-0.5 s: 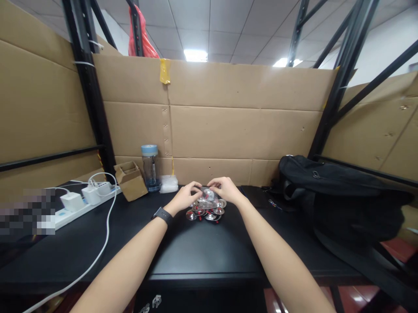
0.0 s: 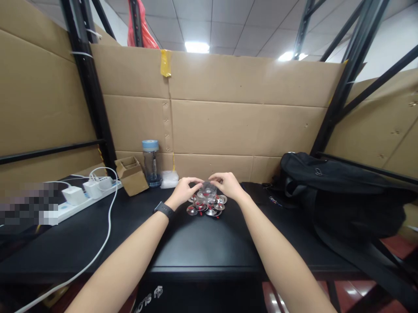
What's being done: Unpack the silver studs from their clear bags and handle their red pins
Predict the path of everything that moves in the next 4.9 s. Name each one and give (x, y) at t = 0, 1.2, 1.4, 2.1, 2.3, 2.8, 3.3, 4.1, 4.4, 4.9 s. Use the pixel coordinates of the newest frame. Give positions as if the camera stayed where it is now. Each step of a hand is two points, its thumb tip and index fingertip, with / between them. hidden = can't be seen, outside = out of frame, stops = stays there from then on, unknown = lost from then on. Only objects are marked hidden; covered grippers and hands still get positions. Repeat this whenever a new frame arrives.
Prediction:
clear plastic bag: (208, 191) (205, 178) (208, 178) (173, 176) (170, 177) stops
clear plastic bag: hidden hidden hidden (223, 182) (222, 184) (223, 184) (224, 184) (205, 189) stops
silver stud: hidden hidden hidden (223, 182) (222, 184) (223, 184) (225, 185) (205, 190) stops
left hand: (203, 185)/(204, 184) (203, 184)/(202, 169) (206, 191)/(209, 182) (175, 185)/(179, 183) (176, 188)/(177, 186) (178, 184)/(175, 179) (179, 182)/(177, 185) (205, 184)/(206, 187) (203, 182)/(203, 184) (200, 179)/(200, 181)
right hand: (212, 184)/(208, 182) (212, 184)/(208, 172) (211, 187)/(209, 171) (223, 187)/(219, 177) (226, 188)/(221, 181) (226, 190)/(221, 183) (227, 185)/(225, 185) (206, 193)/(206, 187) (210, 187)/(210, 189) (211, 195)/(209, 186)

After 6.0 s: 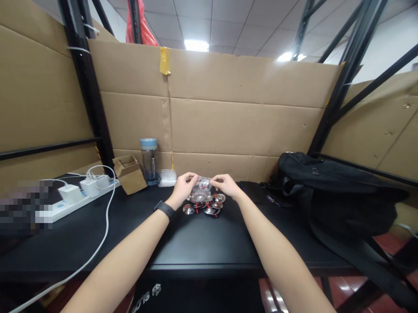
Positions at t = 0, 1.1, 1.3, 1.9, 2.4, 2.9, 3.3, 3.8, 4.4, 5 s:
clear plastic bag: (202, 189) (206, 177) (206, 175) (169, 175) stops
silver stud: hidden hidden hidden hidden (205, 192) (199, 194) (202, 186) (204, 185) (227, 189) hidden
red pin: hidden hidden hidden hidden (202, 190) (196, 192) (200, 186) (199, 184) (172, 197) hidden
left hand: (199, 177)/(199, 179) (201, 182)/(201, 180) (209, 199)/(210, 187) (171, 184)/(173, 183) (180, 185)/(179, 185) (194, 190)/(194, 192) (203, 186)/(201, 189) (200, 186)/(199, 189) (174, 194)/(172, 194) (200, 203)/(200, 204)
right hand: (210, 183)/(210, 186) (210, 184)/(207, 176) (211, 186)/(207, 174) (213, 186)/(210, 177) (206, 198)/(201, 195) (201, 193)/(200, 194) (202, 184)/(204, 186) (203, 191)/(201, 182) (226, 193)/(224, 184) (220, 189)/(218, 184)

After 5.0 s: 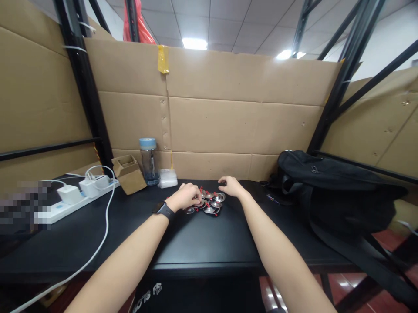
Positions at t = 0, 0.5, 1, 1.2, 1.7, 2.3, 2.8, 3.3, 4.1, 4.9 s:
silver stud: (199, 202) (205, 183) (215, 183) (226, 182) (226, 187) hidden hidden hidden hidden hidden
red pin: hidden (201, 185) (189, 182) (175, 188) hidden hidden hidden hidden hidden hidden
silver stud: hidden hidden hidden hidden (193, 198) (193, 198) (197, 192) (204, 183) (225, 189) hidden
silver stud: hidden hidden hidden hidden hidden hidden hidden hidden (191, 196) (205, 186)
left hand: (200, 202)/(200, 203) (202, 182)/(201, 181) (189, 182)/(190, 182) (174, 190)/(177, 189) (191, 194)/(194, 191) (194, 198)/(194, 199) (194, 193)/(194, 193) (198, 181)/(197, 182) (184, 193)/(185, 189) (202, 188)/(202, 189)
right hand: (220, 188)/(218, 184) (201, 188)/(201, 178) (212, 190)/(210, 179) (223, 188)/(225, 180) (226, 192)/(226, 188) (219, 188)/(217, 183) (201, 198)/(199, 186) (198, 190)/(199, 179) (224, 193)/(225, 188) (198, 197)/(197, 185)

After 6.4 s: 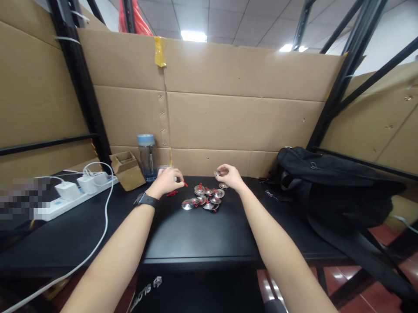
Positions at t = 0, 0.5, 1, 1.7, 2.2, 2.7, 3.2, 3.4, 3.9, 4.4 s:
silver stud: (218, 174) (223, 185) (223, 187) hidden hidden hidden hidden hidden hidden hidden
red pin: (185, 184) (174, 192) hidden hidden hidden hidden hidden hidden hidden hidden
silver stud: (194, 202) (194, 202) (194, 202) (195, 198) (204, 181) (224, 179) (224, 186) (224, 186) hidden hidden
red pin: hidden hidden hidden hidden (200, 180) (183, 186) hidden hidden hidden hidden
silver stud: (202, 200) (202, 200) (202, 200) (202, 200) (202, 200) (202, 200) (202, 200) (201, 200) (199, 185) (204, 179)
red pin: hidden hidden hidden hidden (201, 201) (201, 201) (201, 201) (200, 197) (197, 185) (198, 180)
left hand: (183, 183)/(183, 185) (175, 188)/(170, 191) (195, 188)/(201, 186) (194, 201)/(194, 203) (200, 178)/(200, 179) (182, 186)/(184, 184) (192, 196)/(194, 195) (201, 203)/(200, 203) (198, 184)/(199, 184) (194, 180)/(194, 181)
right hand: (217, 179)/(218, 172) (223, 187)/(223, 184) (223, 189)/(222, 187) (208, 194)/(204, 192) (198, 187)/(197, 175) (223, 184)/(223, 177) (223, 190)/(223, 187) (223, 187)/(222, 182) (201, 189)/(200, 180) (202, 185)/(202, 175)

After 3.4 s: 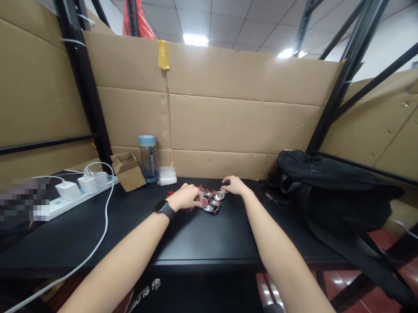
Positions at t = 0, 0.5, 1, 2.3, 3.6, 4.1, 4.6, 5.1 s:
silver stud: (201, 202) (199, 186) (204, 181) hidden hidden hidden hidden hidden
red pin: (200, 198) (197, 186) (198, 181) hidden hidden hidden hidden hidden
silver stud: (188, 209) (188, 209) (188, 209) (201, 190) (223, 189) hidden hidden hidden
red pin: (187, 206) (187, 206) (187, 206) (198, 187) hidden hidden hidden hidden
silver stud: hidden hidden hidden hidden (199, 191) (199, 190) (203, 181) (204, 180)
left hand: (201, 204)/(200, 204) (198, 185)/(199, 186) (194, 181)/(194, 182) (198, 188)/(199, 188) (193, 191)/(195, 184) (199, 190)/(199, 192) (198, 181)/(199, 180) (198, 183)/(198, 186)
right hand: (222, 189)/(222, 184) (202, 191)/(200, 181) (202, 186)/(203, 177) (197, 199)/(197, 192) (224, 194)/(225, 188) (208, 191)/(208, 184) (200, 190)/(201, 176) (201, 187)/(202, 174)

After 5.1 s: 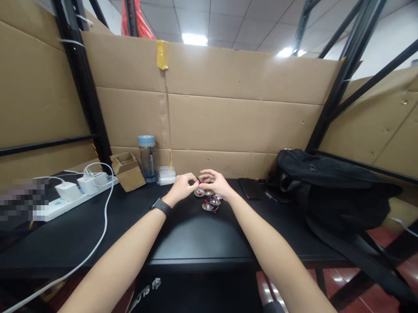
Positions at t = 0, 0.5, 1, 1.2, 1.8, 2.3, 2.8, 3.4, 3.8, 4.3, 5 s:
silver stud: (204, 180) (223, 185) (223, 188) (224, 189) (225, 189) (226, 189) (226, 189) (230, 189) (230, 189) hidden hidden
red pin: (198, 181) (179, 194) hidden hidden hidden hidden hidden hidden hidden hidden hidden
silver stud: (199, 192) (199, 192) (199, 194) (199, 196) (196, 197) (197, 197) (198, 198) (202, 184) (205, 182) (226, 188) (225, 189)
left hand: (198, 182)/(198, 186) (181, 191)/(181, 191) (199, 194)/(201, 199) (198, 194)/(199, 197) (192, 196)/(196, 199) (192, 198)/(196, 200) (193, 198)/(198, 201) (197, 182)/(199, 181) (191, 183)/(194, 182) (191, 192)/(195, 186) (195, 193)/(202, 189)
right hand: (200, 187)/(201, 173) (222, 190)/(222, 184) (225, 190)/(223, 188) (226, 190)/(226, 189) (227, 192)/(223, 188) (227, 192)/(224, 188) (228, 193)/(225, 187) (200, 191)/(199, 181) (204, 188)/(202, 181) (228, 190)/(227, 186) (231, 194)/(226, 188)

